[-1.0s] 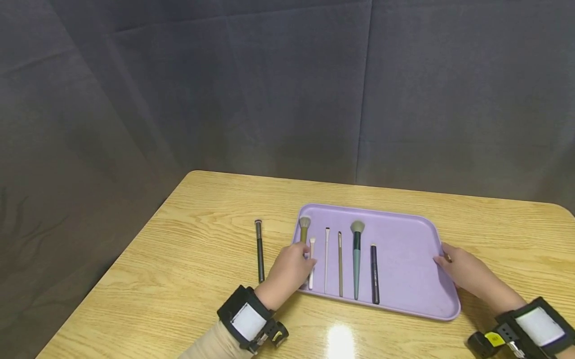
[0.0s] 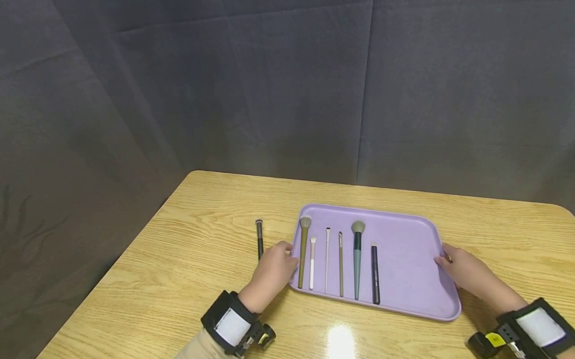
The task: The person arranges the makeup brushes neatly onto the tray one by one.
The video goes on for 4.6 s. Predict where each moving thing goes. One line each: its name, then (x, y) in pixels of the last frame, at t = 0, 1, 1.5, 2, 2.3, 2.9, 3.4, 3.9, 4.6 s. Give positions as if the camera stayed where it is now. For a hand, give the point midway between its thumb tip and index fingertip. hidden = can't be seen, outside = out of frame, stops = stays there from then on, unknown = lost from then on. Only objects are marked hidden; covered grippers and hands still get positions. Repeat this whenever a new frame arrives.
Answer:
long black brush with metal ferrule: (261, 252) (261, 252) (261, 251) (262, 251) (263, 252) (273, 255) (282, 257) (290, 259) (300, 261)
left hand: (296, 250) (269, 243) (268, 248) (265, 246) (267, 247) (279, 249) (288, 250) (296, 252) (305, 255)

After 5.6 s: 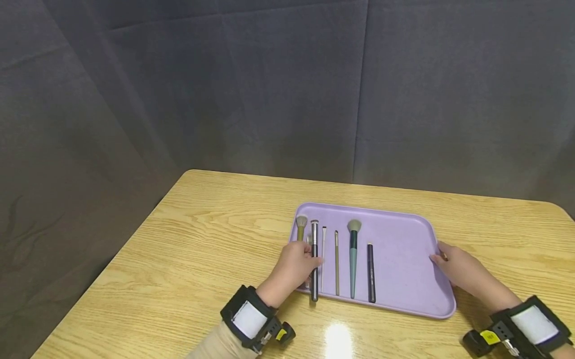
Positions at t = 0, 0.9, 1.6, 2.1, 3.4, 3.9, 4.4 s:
long black brush with metal ferrule: (314, 261) (330, 260) (338, 260) (346, 259) (368, 260) (376, 261) (386, 263)
left hand: (319, 255) (333, 255) (339, 249) (347, 247) (366, 250) (374, 252) (383, 254)

